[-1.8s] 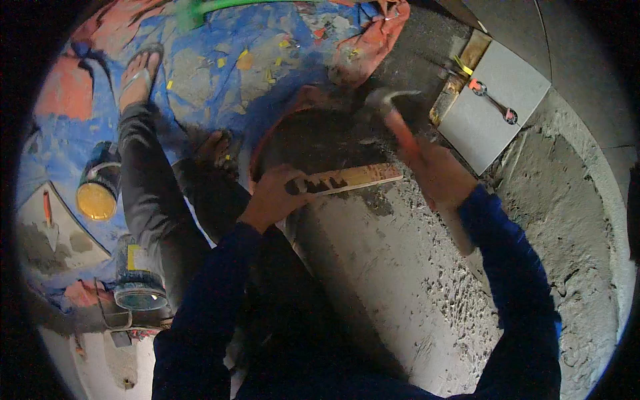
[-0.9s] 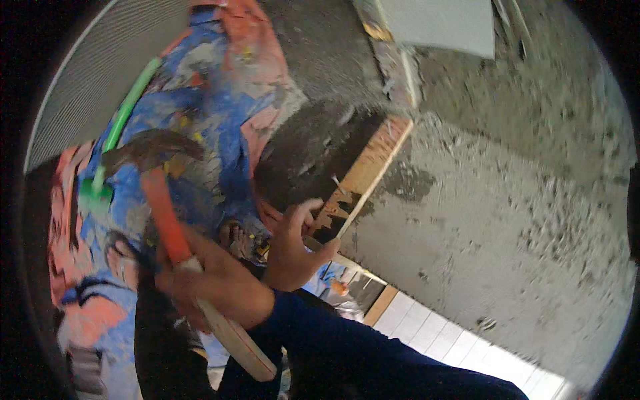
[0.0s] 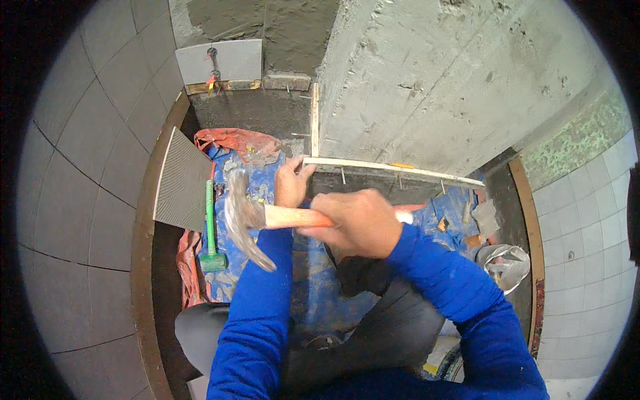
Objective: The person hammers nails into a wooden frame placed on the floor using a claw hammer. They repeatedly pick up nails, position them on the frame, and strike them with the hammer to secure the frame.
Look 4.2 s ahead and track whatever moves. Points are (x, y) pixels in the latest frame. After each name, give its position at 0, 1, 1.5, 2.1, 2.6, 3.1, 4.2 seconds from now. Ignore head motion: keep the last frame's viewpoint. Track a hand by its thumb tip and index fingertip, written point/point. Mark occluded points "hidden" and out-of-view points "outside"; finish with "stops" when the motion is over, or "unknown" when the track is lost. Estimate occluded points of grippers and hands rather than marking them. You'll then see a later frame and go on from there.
claw hammer with orange and white handle: (312, 218) (377, 197) (354, 188) (347, 177) (347, 188) (347, 187) (351, 178)
left hand: (314, 170)/(308, 161) (320, 151)/(314, 152) (318, 146)/(322, 148) stops
right hand: (312, 233)/(318, 211) (379, 209)/(388, 208) (346, 184)/(350, 168) (341, 185)/(351, 154) (342, 185)/(347, 156) (343, 189)/(346, 160) (350, 183)/(353, 153)

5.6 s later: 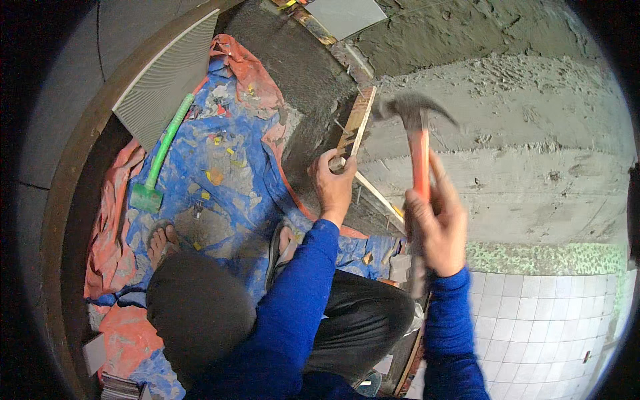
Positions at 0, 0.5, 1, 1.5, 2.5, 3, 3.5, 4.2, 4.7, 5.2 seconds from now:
claw hammer with orange and white handle: (421, 185) (323, 60) (316, 51) (311, 36) (373, 60) (449, 244) (449, 251) (442, 243) (335, 230) (285, 266)
left hand: (350, 159)/(334, 150) (360, 162)/(324, 154) (363, 162)/(341, 155) (365, 163)/(341, 156) (360, 165)/(338, 157) (346, 154)/(330, 147) (356, 114)/(356, 106) (347, 100)/(341, 95) (175, 105)/(162, 100) (271, 232)/(271, 205)
right hand: (409, 194)/(428, 151) (336, 69)/(310, 53) (316, 56)/(295, 44) (325, 43)/(306, 33) (374, 75)/(371, 57) (443, 232)/(435, 228) (443, 239)/(440, 237) (438, 230)/(436, 230) (324, 232)/(323, 223) (279, 253)/(268, 239)

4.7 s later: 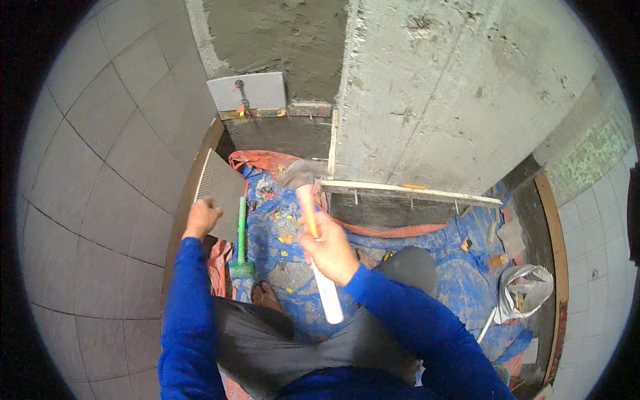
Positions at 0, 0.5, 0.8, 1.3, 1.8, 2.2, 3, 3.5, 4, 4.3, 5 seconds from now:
claw hammer with orange and white handle: (313, 232) (308, 272) (302, 263) (297, 257) (292, 264) (289, 265) (287, 268) (295, 270) (299, 271) stops
left hand: (220, 210)/(213, 211) (281, 251)/(278, 236) (297, 243)/(294, 228) (296, 241)/(293, 227) (288, 244)/(286, 229) (286, 245)/(284, 230) (282, 247)/(281, 230) (287, 246)/(285, 230) stops
right hand: (300, 236)/(302, 231) (297, 263)/(292, 258) (299, 247)/(293, 256) (298, 237)/(289, 245) (298, 241)/(288, 252) (294, 242)/(285, 254) (291, 247)/(285, 256) (297, 248)/(289, 257) stops

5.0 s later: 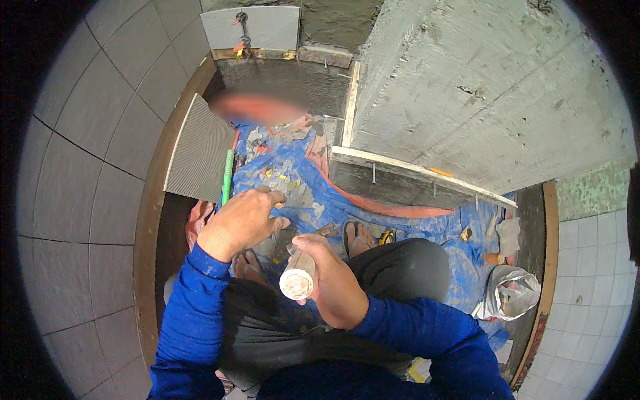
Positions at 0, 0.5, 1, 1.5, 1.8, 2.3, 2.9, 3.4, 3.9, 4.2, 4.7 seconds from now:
claw hammer with orange and white handle: (301, 264) (306, 262) (312, 261) (314, 259) (317, 255) (339, 235) (342, 225) (340, 241) (342, 138) (345, 146) (352, 145)
left hand: (283, 223)/(280, 203) (286, 223)/(283, 201) (286, 222)/(282, 201) (287, 222)/(283, 201) (296, 205)/(289, 190) (355, 143)/(350, 141) (364, 135)/(366, 151) (347, 131)/(360, 146) (366, 140)/(366, 143) stops
right hand: (301, 241)/(291, 241) (308, 237)/(297, 238) (309, 238)/(300, 239) (310, 236)/(302, 238) (315, 233)/(306, 234) (352, 220)/(335, 223) (347, 211)/(337, 213) (344, 264)/(336, 243) (331, 157)/(356, 121) (339, 150)/(355, 127) (344, 147)/(361, 125)

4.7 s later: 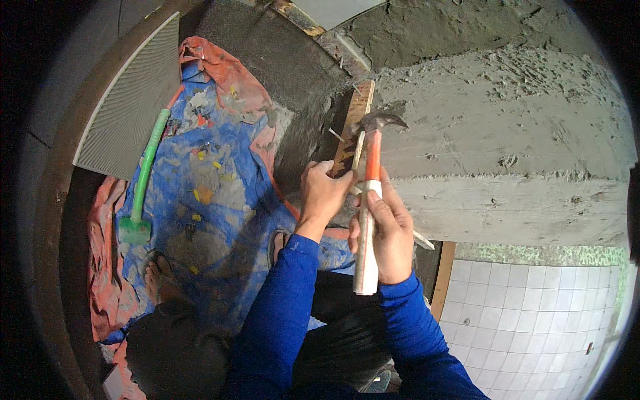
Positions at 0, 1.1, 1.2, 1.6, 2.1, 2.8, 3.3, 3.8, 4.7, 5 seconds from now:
claw hammer with orange and white handle: (372, 190) (384, 185) (386, 185) (379, 193) (406, 192) (391, 221) (369, 224) (388, 228) (396, 226) (370, 233)
left hand: (354, 172)/(341, 170) (351, 170)/(339, 167) (352, 171)/(340, 169) (337, 151)/(333, 163) (334, 128)/(338, 135) (331, 129)/(338, 135) (333, 129)/(336, 134) (334, 128)/(335, 133) (335, 142)/(335, 144) (334, 152)/(335, 151)
right hand: (375, 196)/(381, 168) (382, 198)/(389, 166) (383, 198)/(391, 165) (375, 204)/(382, 170) (394, 214)/(412, 177) (374, 228)/(368, 220) (360, 227)/(354, 227) (377, 232)/(369, 236) (377, 235)/(373, 233) (363, 238)/(359, 242)

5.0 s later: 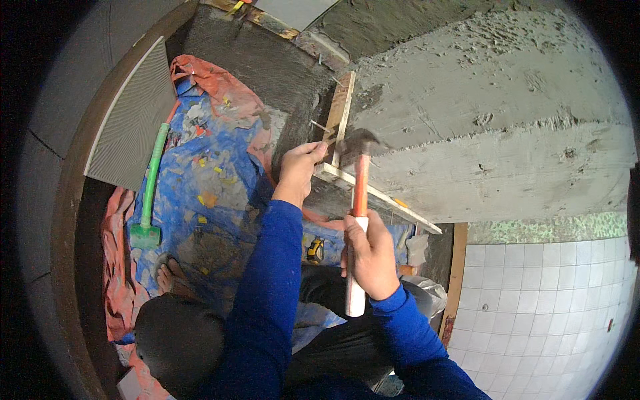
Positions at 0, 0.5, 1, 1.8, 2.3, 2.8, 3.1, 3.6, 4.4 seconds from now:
claw hammer with orange and white handle: (359, 213) (376, 205) (381, 205) (362, 215) (387, 217) (391, 216) (375, 215) (365, 218) (430, 226)
left hand: (324, 144)/(326, 143) (329, 146)/(329, 146) (327, 147)/(328, 146) (327, 147)/(328, 145) (332, 143)/(330, 149) (331, 144)/(330, 149) (301, 135)/(318, 144) (314, 146)/(320, 144) (330, 161)/(320, 160)
right hand: (351, 218)/(350, 223) (366, 216)/(373, 197) (373, 214)/(383, 187) (363, 220)/(368, 195) (384, 219)/(385, 194) (388, 221)/(392, 192) (368, 222)/(380, 190) (358, 220)/(369, 190) (424, 235)/(429, 199)

